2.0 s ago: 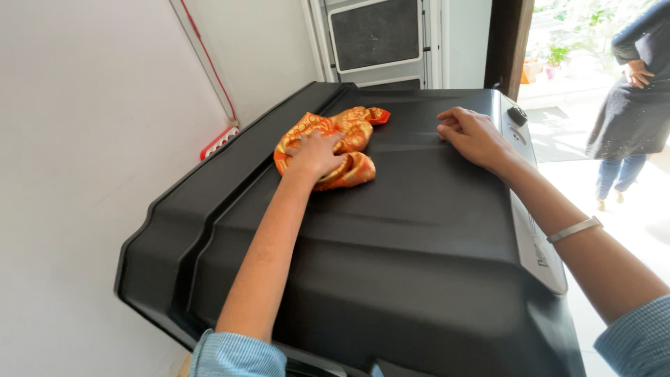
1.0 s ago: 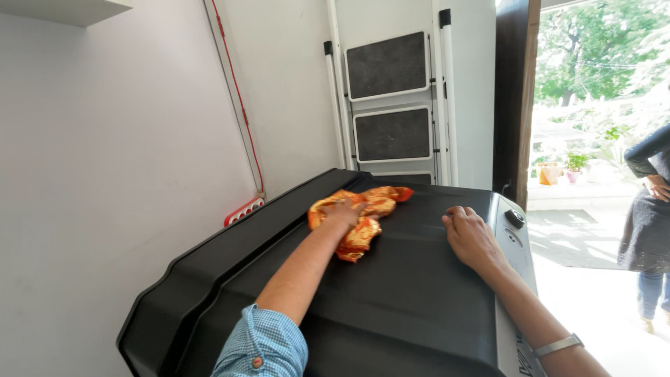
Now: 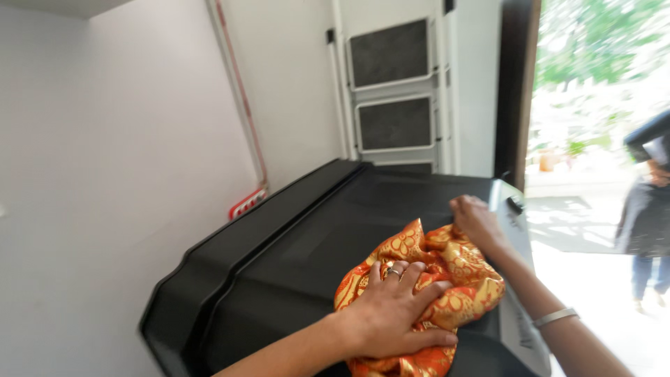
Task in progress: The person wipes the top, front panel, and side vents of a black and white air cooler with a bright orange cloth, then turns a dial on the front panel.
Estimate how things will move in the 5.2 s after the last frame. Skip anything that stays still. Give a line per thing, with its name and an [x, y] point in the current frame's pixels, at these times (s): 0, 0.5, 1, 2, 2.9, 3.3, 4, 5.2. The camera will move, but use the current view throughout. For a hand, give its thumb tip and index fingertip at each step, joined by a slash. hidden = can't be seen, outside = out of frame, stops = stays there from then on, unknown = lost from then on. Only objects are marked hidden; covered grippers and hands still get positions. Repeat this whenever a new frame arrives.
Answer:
orange and gold patterned cloth: [419, 295] [305, 247] [413, 334] [259, 314] [235, 328] outside outside [325, 191]
left hand: [435, 334]/[445, 274] [315, 264]/[314, 237] outside/[421, 347] [265, 328]/[245, 300] [263, 372]/[235, 358] outside outside [332, 176]/[342, 166]
right hand: [453, 200]/[456, 202] [452, 202]/[455, 202] [446, 214]/[447, 208] [451, 212]/[451, 201] unknown

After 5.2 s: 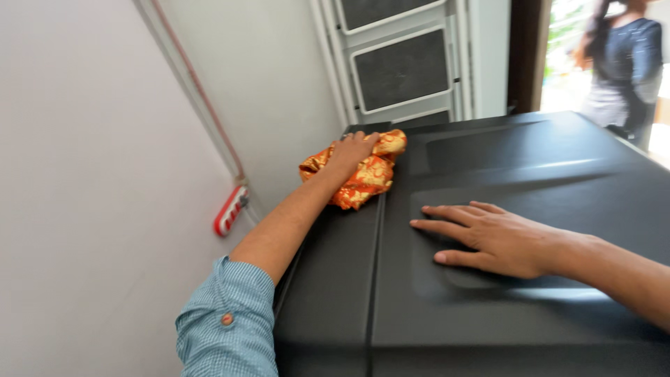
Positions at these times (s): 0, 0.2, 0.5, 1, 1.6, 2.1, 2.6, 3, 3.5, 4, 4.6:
orange and gold patterned cloth: [358, 173] [359, 157] [358, 162] [397, 241] [403, 295] [405, 188] [413, 184] [436, 248] [409, 373] [385, 234] [396, 201]
left hand: [366, 150]/[375, 136] [370, 136]/[378, 124] [369, 144]/[377, 132] [436, 244]/[445, 210] [445, 286]/[451, 244] [431, 169]/[430, 151] [440, 171]/[437, 151] [476, 262]/[475, 218] outside/[439, 332] [414, 211]/[404, 188] [418, 188]/[408, 165]
right hand: [443, 258]/[414, 219] [444, 257]/[418, 220] [447, 250]/[422, 218] [507, 197]/[505, 177] [529, 196]/[531, 181] [522, 200]/[521, 179] [519, 198]/[523, 186] [527, 192]/[529, 180] [534, 199]/[530, 184] [535, 204]/[529, 188] [536, 206]/[528, 190]

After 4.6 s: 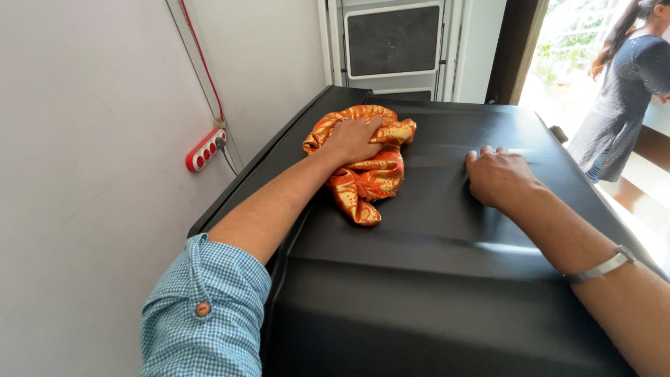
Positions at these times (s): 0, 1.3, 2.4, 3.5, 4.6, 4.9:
orange and gold patterned cloth: [362, 157] [341, 180] [306, 263] [331, 171] [326, 184] [308, 207]
left hand: [383, 147]/[380, 125] [354, 154]/[351, 125] [309, 207]/[312, 174] [328, 146]/[328, 123] [322, 140]/[319, 116] [304, 167]/[300, 149]
right hand: [480, 177]/[478, 164] [437, 188]/[414, 168] [471, 165]/[487, 127] [383, 218]/[361, 193] [400, 207]/[405, 176] [420, 203]/[451, 162]

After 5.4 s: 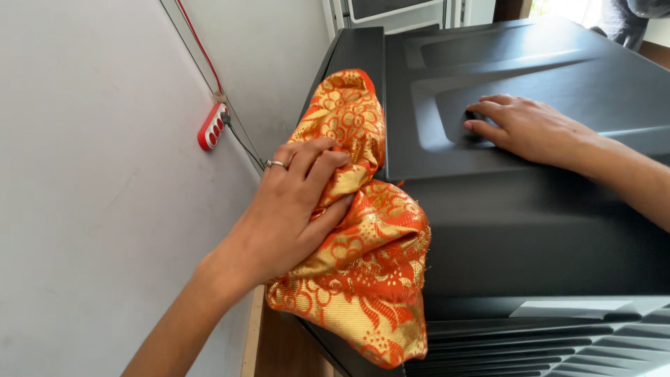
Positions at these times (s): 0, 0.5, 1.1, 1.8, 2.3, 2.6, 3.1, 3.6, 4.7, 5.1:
orange and gold patterned cloth: [351, 220] [365, 146] [352, 221] [360, 121] [326, 181] [307, 233] [329, 110] [341, 110] [474, 39] [467, 119]
left hand: [349, 198]/[343, 157] [366, 99]/[355, 74] [352, 200]/[344, 159] [341, 64]/[329, 58] [274, 126]/[275, 109] [249, 170]/[257, 156] [301, 65]/[297, 58] [315, 71]/[299, 63] outside [485, 107]/[466, 92]
right hand: [470, 126]/[473, 105] [471, 129]/[473, 111] [473, 133]/[470, 120] [476, 134]/[471, 123] [465, 156]/[461, 124] [469, 183]/[456, 128] [457, 191]/[451, 132] [449, 191]/[443, 138] [511, 86]/[527, 52] [546, 63]/[554, 39]

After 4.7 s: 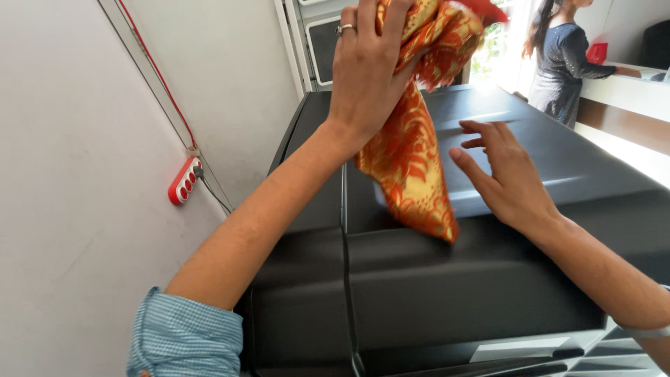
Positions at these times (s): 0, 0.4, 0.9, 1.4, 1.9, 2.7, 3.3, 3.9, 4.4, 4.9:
orange and gold patterned cloth: [417, 115] [423, 177] [416, 178] [427, 155] [551, 167] [605, 189] [437, 256] [617, 271] [655, 276] [575, 300]
left hand: [419, 56]/[406, 5] [436, 168]/[420, 153] [377, 97]/[378, 78] [380, 116]/[387, 97] [402, 146]/[407, 136] [402, 163]/[406, 149] [405, 166]/[406, 157] [409, 169]/[416, 159] [450, 188]/[460, 179] [504, 206]/[489, 194]
right hand: [452, 153]/[462, 124] [477, 135]/[480, 116] [367, 194]/[373, 148] [380, 177]/[385, 142] [525, 188]/[535, 136] [580, 218]/[592, 175] [401, 319]/[402, 254] [530, 301]/[593, 283] [589, 310]/[643, 288] [466, 359]/[501, 337]

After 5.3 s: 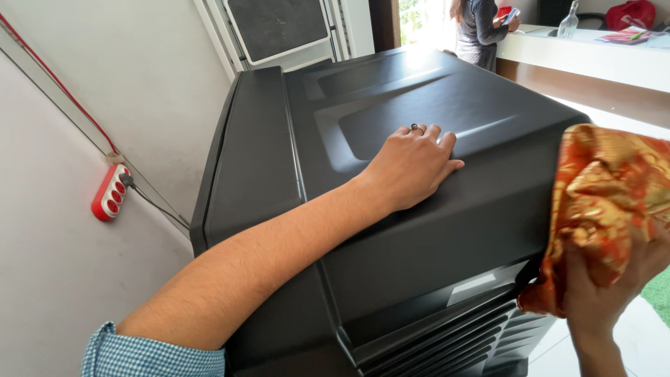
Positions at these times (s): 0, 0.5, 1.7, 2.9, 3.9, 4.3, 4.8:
orange and gold patterned cloth: [607, 209] [462, 285] [577, 236] [481, 174] [454, 167] [453, 116] [477, 129]
left hand: [460, 165]/[438, 149] [461, 164]/[442, 147] [458, 160]/[454, 144] [409, 87]/[389, 94] [420, 84]/[399, 74] [424, 87]/[403, 76] [461, 106]/[414, 71]
right hand: [566, 248]/[617, 228] [399, 347]/[398, 340] [569, 235]/[598, 210] [468, 182]/[458, 124] [431, 139]/[428, 111] [435, 112]/[445, 84] [451, 99]/[456, 94]

